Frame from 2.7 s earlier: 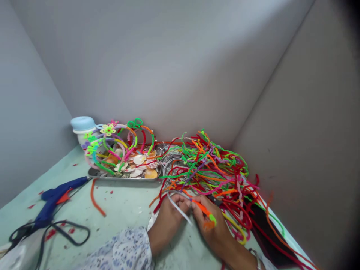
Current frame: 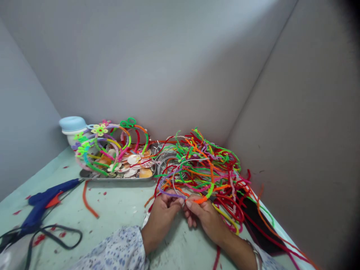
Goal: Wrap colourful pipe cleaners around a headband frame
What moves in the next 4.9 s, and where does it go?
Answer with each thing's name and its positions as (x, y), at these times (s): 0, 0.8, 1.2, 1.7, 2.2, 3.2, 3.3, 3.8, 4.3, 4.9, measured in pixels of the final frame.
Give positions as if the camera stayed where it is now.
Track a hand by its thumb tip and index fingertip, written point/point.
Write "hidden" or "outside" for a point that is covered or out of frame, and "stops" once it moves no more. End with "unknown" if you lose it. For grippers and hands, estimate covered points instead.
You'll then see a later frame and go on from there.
headband frame with orange and green wrapping: (194, 181) (193, 183) (193, 183) (192, 184) (192, 187) (192, 188) (191, 189) (191, 190) (191, 189) (194, 188)
purple pipe cleaner: (166, 194) (166, 185) (167, 183) (168, 180) (170, 180) (174, 178) (175, 179) (179, 182) (181, 181) (183, 181)
left hand: (188, 199)/(186, 208) (185, 198)/(181, 205) (185, 198)/(183, 205) (186, 199)/(184, 204) (184, 199)/(184, 202) (180, 199)/(181, 203) (179, 200)/(180, 203) (181, 198)/(181, 201) (183, 193)/(179, 204) (184, 195)/(182, 202)

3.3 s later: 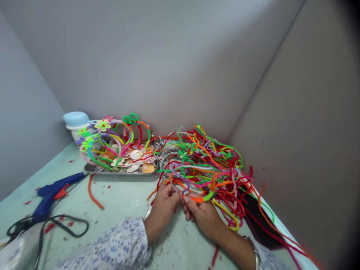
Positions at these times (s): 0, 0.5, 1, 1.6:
purple pipe cleaner: (177, 175) (181, 177) (182, 177) (185, 177)
left hand: (181, 195)/(182, 197) (183, 193)/(182, 196) (184, 188)/(181, 198) (186, 190)/(184, 197)

